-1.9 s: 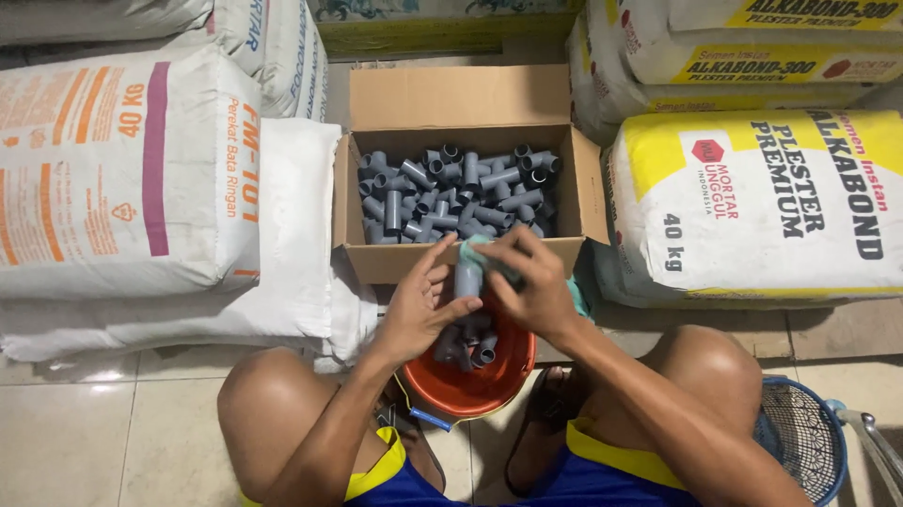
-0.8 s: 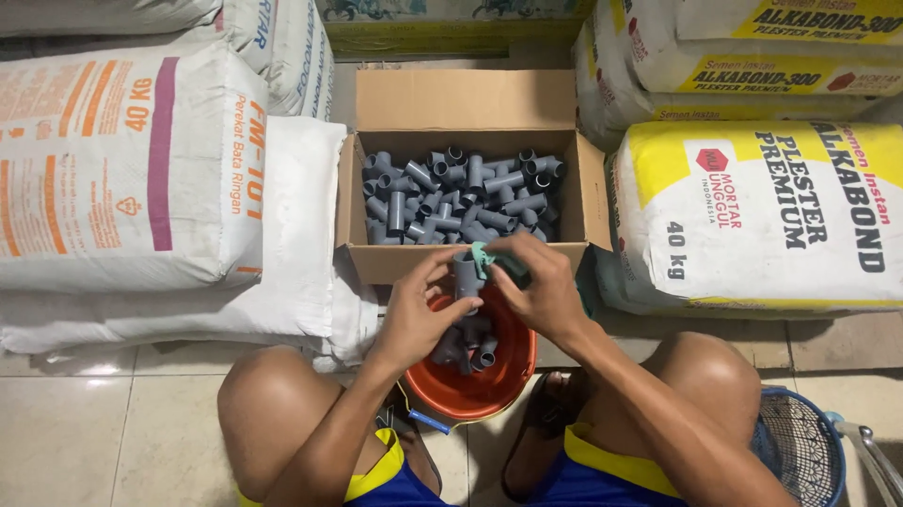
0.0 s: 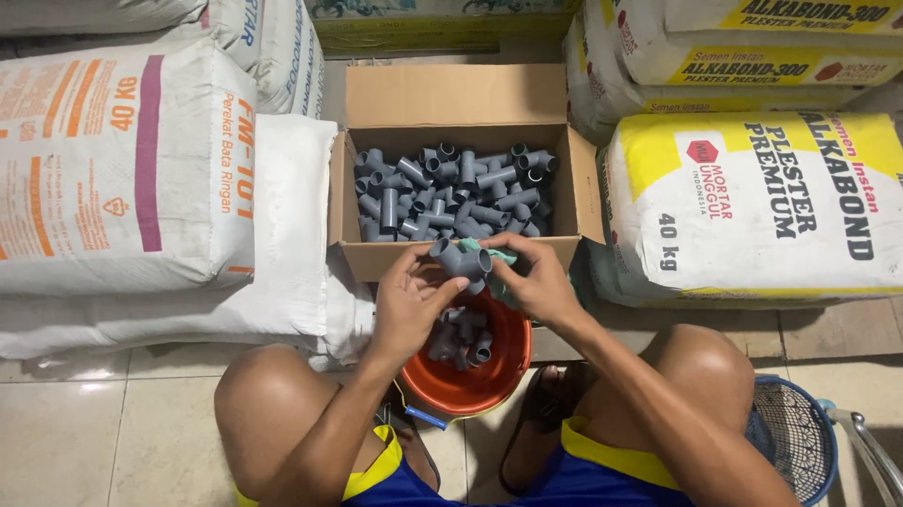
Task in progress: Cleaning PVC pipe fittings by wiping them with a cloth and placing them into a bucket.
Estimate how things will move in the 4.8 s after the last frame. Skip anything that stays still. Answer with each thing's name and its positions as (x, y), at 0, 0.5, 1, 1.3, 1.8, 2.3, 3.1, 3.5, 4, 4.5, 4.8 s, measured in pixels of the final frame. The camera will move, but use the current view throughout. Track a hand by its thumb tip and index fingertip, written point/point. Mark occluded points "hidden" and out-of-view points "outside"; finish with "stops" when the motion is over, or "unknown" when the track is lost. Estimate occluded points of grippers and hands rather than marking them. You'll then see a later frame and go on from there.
gray PVC tee fitting: (463, 262) (454, 254) (454, 270) (469, 282) (446, 259) (467, 267) (431, 258) (440, 265) (444, 268) (452, 281) (428, 268)
green cloth: (499, 265) (491, 272) (495, 270) (504, 272) (489, 269) (501, 260) (493, 276) (490, 264) (499, 249) (496, 269) (485, 288)
left hand: (469, 283)/(451, 248) (454, 276)/(443, 248) (454, 295)/(452, 257) (463, 307)/(459, 264) (441, 280)/(440, 252) (464, 287)/(461, 256) (455, 267)/(420, 238) (456, 266)/(440, 244) (463, 276)/(449, 242) (459, 290)/(465, 260) (432, 283)/(437, 250)
right hand: (487, 266)/(478, 251) (476, 283)/(479, 256) (484, 276)/(482, 261) (491, 265)/(484, 248) (479, 277)/(475, 256) (491, 253)/(478, 235) (464, 279)/(461, 256) (469, 266)/(467, 249) (489, 254)/(484, 236) (480, 270)/(472, 257) (464, 290)/(460, 281)

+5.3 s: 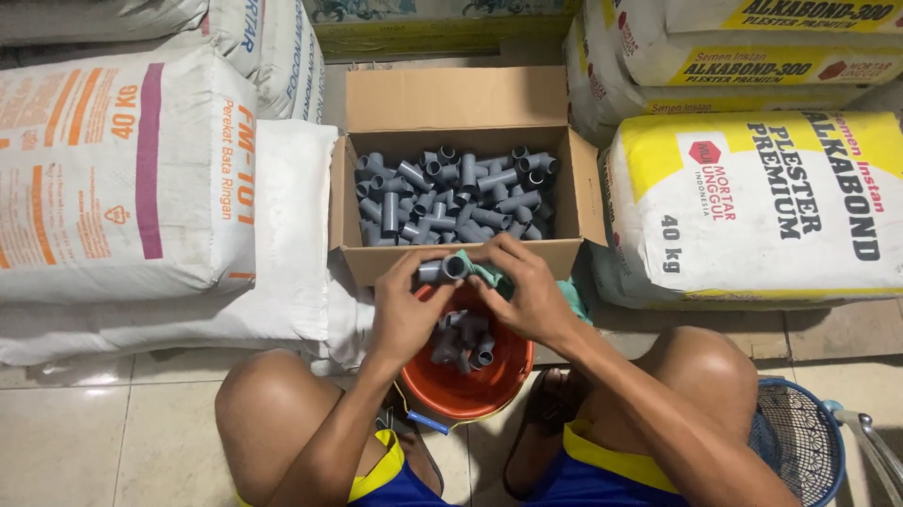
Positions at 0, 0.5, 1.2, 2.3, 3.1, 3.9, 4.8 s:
gray PVC tee fitting: (443, 269) (426, 256) (442, 273) (435, 272) (451, 279) (447, 259) (452, 252)
left hand: (460, 283)/(452, 256) (448, 271)/(434, 250) (453, 286)/(442, 269) (448, 278)/(433, 264) (450, 291)/(454, 273) (421, 260)/(427, 249) (429, 265)/(426, 251)
right hand: (471, 279)/(466, 264) (488, 262)/(485, 238) (475, 281)/(477, 257) (487, 275)/(470, 262) (489, 279)/(479, 266) (496, 263)/(485, 247) (500, 260)/(486, 243)

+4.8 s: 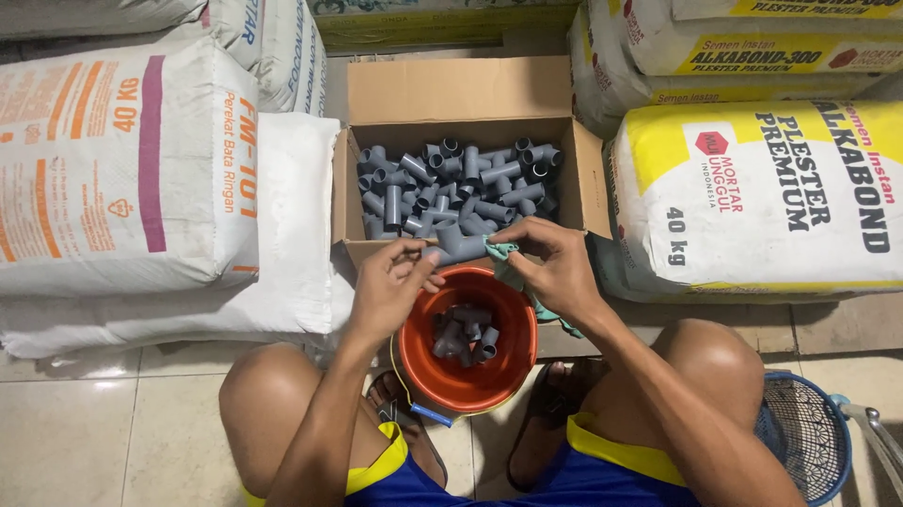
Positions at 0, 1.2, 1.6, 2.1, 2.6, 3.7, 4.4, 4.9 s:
green cloth: (508, 266) (518, 273) (515, 273) (509, 268) (505, 252) (490, 230) (476, 244) (500, 225)
left hand: (434, 259)/(432, 245) (457, 273)/(455, 243) (447, 263)/(446, 238) (455, 271)/(439, 230) (449, 257)/(450, 238) (458, 275)/(448, 246) (458, 269)/(451, 242) (455, 275)/(456, 241)
right hand: (506, 254)/(491, 237) (509, 263)/(493, 245) (504, 258)/(495, 238) (504, 260)/(493, 240) (500, 258)/(490, 241) (494, 248)/(487, 228) (475, 260)/(471, 239) (500, 231)/(485, 212)

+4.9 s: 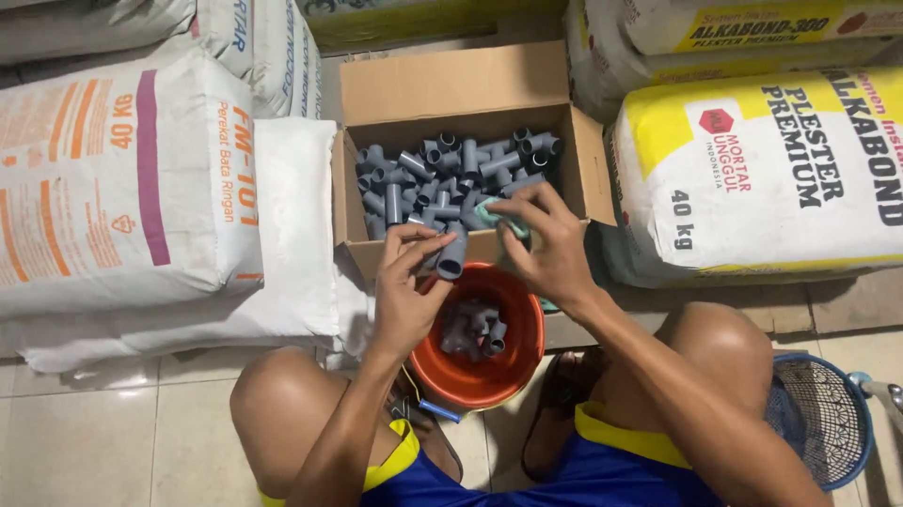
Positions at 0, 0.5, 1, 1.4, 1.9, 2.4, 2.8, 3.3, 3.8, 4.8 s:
gray PVC tee fitting: (447, 252) (449, 246) (447, 254) (455, 260) (457, 261) (450, 261) (460, 266) (456, 287) (446, 267) (436, 248)
green cloth: (502, 220) (508, 234) (505, 255) (504, 262) (498, 272) (507, 260) (500, 266) stops
left hand: (458, 272)/(458, 237) (449, 263)/(446, 235) (445, 271)/(449, 246) (450, 278)/(453, 254) (454, 275)/(460, 248) (456, 277)/(454, 245) (451, 291)/(458, 250) (460, 285)/(458, 263) (456, 276)/(454, 254) (452, 265)/(436, 226)
right hand: (503, 226)/(486, 206) (508, 235)/(492, 218) (483, 263)/(481, 231) (481, 263)/(490, 229) (486, 254)/(483, 253) (493, 265)/(480, 243) (492, 260)/(500, 226) (492, 266)/(474, 252) (475, 278)/(467, 258) (472, 270)/(467, 246)

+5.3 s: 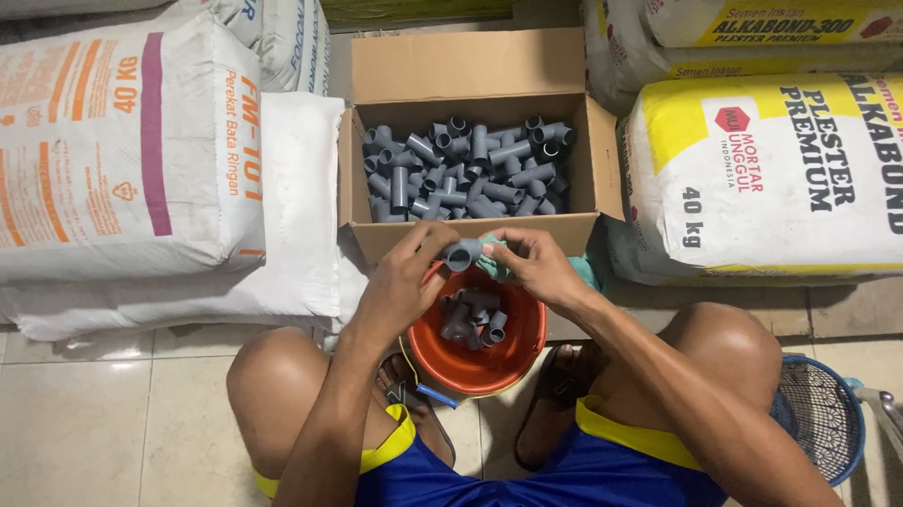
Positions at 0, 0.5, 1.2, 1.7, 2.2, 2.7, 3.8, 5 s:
gray PVC tee fitting: (461, 253) (460, 255) (435, 229) (449, 234) (458, 241) (459, 252) (461, 237) (465, 224)
green cloth: (497, 259) (502, 253) (499, 234) (507, 240) (507, 251) (499, 251) (510, 234) (514, 249)
left hand: (442, 268)/(462, 242) (456, 288)/(470, 239) (456, 248)/(434, 211) (455, 256)/(447, 228) (458, 257)/(456, 232) (457, 256)/(462, 237) (458, 241)/(461, 214) (466, 252)/(446, 201)
right hand: (486, 251)/(478, 248) (493, 245)/(482, 241) (489, 241)/(482, 212) (482, 248)/(491, 220) (487, 239)/(483, 229) (492, 246)/(492, 229) (493, 241)/(486, 224) (503, 238)/(500, 223)

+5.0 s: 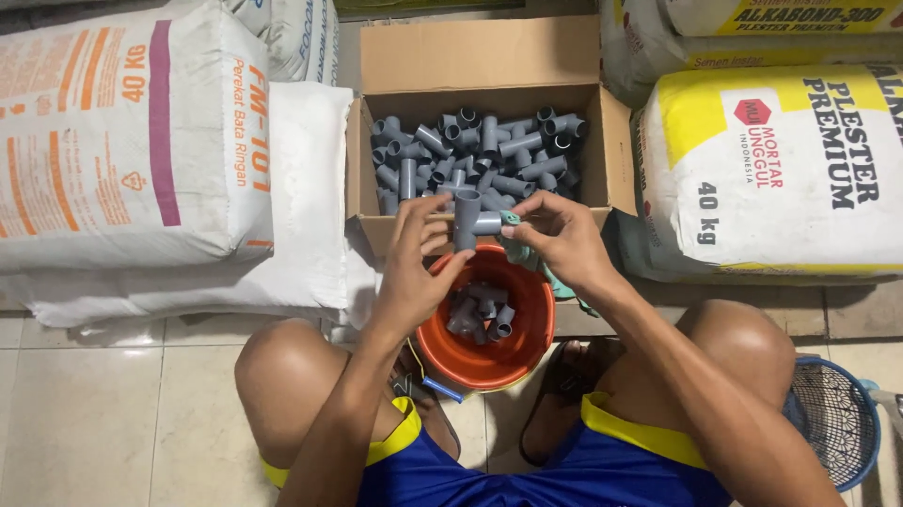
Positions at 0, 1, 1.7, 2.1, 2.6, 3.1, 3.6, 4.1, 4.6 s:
gray PVC tee fitting: (473, 221) (465, 238) (461, 227) (458, 221) (456, 228) (462, 241) (469, 249) (492, 310) hidden
green cloth: (522, 246) (516, 241) (529, 237) (514, 230) (503, 250) (506, 243) (575, 240) (590, 237) (582, 240)
left hand: (473, 249)/(454, 197) (405, 207)/(438, 218) (466, 245)/(456, 252) (477, 255)/(484, 241) (460, 241)/(440, 196) (466, 264)/(462, 216) (468, 260)/(461, 224) (487, 325)/(488, 318) (492, 369)/(487, 362)
right hand: (512, 236)/(509, 220) (506, 238)/(501, 221) (518, 221)/(510, 194) (499, 236)/(489, 211) (486, 252)/(483, 247) (490, 251)/(485, 241) (583, 184)/(584, 169) (619, 164)/(622, 149) (600, 175)/(602, 161)

